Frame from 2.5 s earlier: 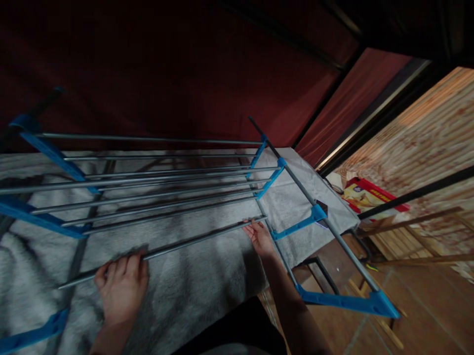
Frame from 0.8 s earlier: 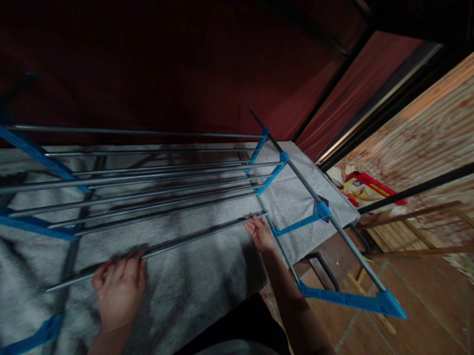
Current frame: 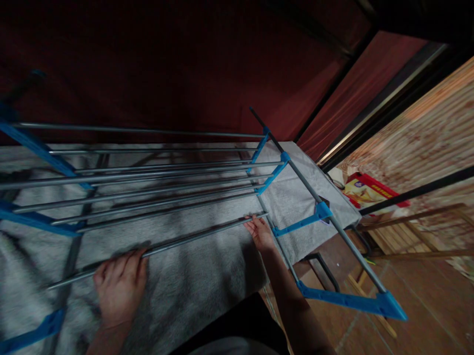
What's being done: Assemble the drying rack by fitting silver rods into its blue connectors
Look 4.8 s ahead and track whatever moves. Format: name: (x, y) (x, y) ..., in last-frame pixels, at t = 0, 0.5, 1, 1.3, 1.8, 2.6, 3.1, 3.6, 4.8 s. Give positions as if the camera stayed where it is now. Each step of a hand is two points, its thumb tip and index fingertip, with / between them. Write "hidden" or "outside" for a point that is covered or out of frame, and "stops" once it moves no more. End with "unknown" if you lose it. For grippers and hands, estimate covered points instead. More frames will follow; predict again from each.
left hand: (146, 260)/(144, 251) (144, 261)/(143, 260) (145, 262)/(144, 255) (146, 263)/(146, 258) (146, 262)/(146, 258) (148, 262)/(151, 251) (148, 263)/(152, 257) (146, 267)/(154, 258) (149, 264)/(154, 252)

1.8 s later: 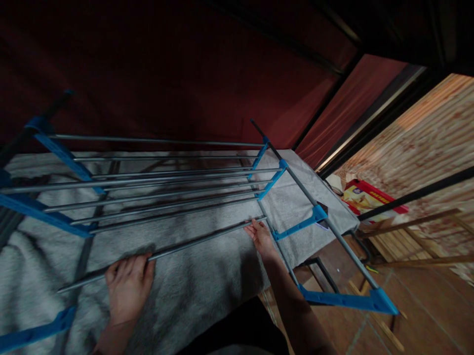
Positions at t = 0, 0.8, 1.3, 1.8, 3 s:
left hand: (153, 263)/(152, 260) (155, 263)/(157, 253) (154, 265)/(157, 260) (152, 269)/(159, 261) (156, 266)/(160, 254)

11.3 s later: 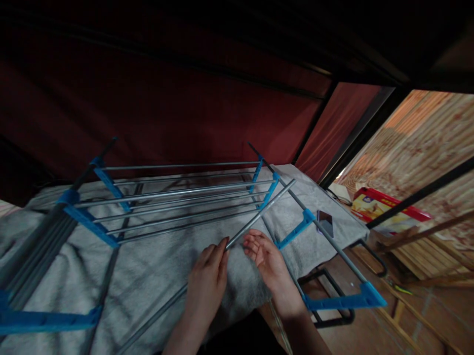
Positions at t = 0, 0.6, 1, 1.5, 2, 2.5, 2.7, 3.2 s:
silver metal rod: (232, 242) (225, 257) (215, 266) (209, 273) (210, 269) (205, 268) (211, 265) (208, 270)
left hand: (226, 253)/(229, 240) (221, 265)/(226, 255) (202, 281)/(210, 271) (188, 289)/(194, 284) (171, 302)/(174, 299) (164, 300)/(166, 292) (163, 301)/(168, 288) (161, 303)/(168, 293)
right hand: (255, 240)/(253, 234) (258, 236)/(260, 235) (249, 241)/(253, 244) (253, 240)/(256, 240) (256, 232)/(260, 234) (259, 234)/(261, 232) stops

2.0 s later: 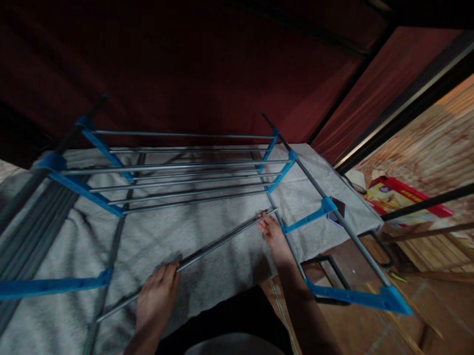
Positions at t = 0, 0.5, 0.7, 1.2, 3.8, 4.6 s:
left hand: (175, 272)/(178, 268) (168, 270)/(170, 262) (168, 270)/(172, 258) (165, 271)/(172, 262) (165, 273)/(168, 263) (163, 281)/(163, 271)
right hand: (262, 214)/(266, 216) (265, 215)/(266, 214) (267, 214)/(268, 215) (266, 216)/(267, 215) (265, 211)/(267, 215) (275, 208)/(274, 210)

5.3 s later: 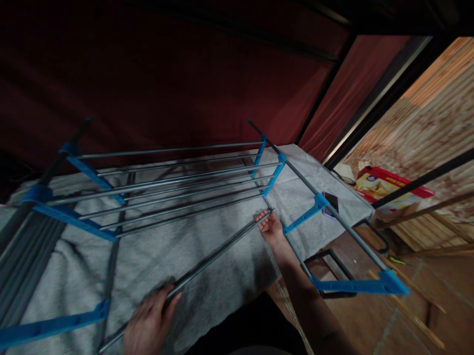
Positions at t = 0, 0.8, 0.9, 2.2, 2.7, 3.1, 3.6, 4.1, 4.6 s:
silver metal rod: (213, 254) (219, 255) (219, 254) (219, 243) (210, 251) (211, 244) (198, 246) (215, 242) (233, 236)
left hand: (174, 298)/(173, 290) (186, 289)/(184, 286) (189, 287)/(187, 283) (143, 291)/(129, 289) (124, 291)/(127, 297) (131, 278)/(125, 282) (133, 280)/(127, 264) (152, 268)/(149, 270) (152, 278)/(147, 277)
right hand: (271, 209)/(268, 213) (261, 216)/(259, 220) (256, 220)/(254, 224) (252, 228)/(253, 227) (249, 230)/(249, 229) (249, 227)/(250, 226) (251, 222)/(252, 222) (254, 224)/(255, 224) (268, 213)/(272, 212)

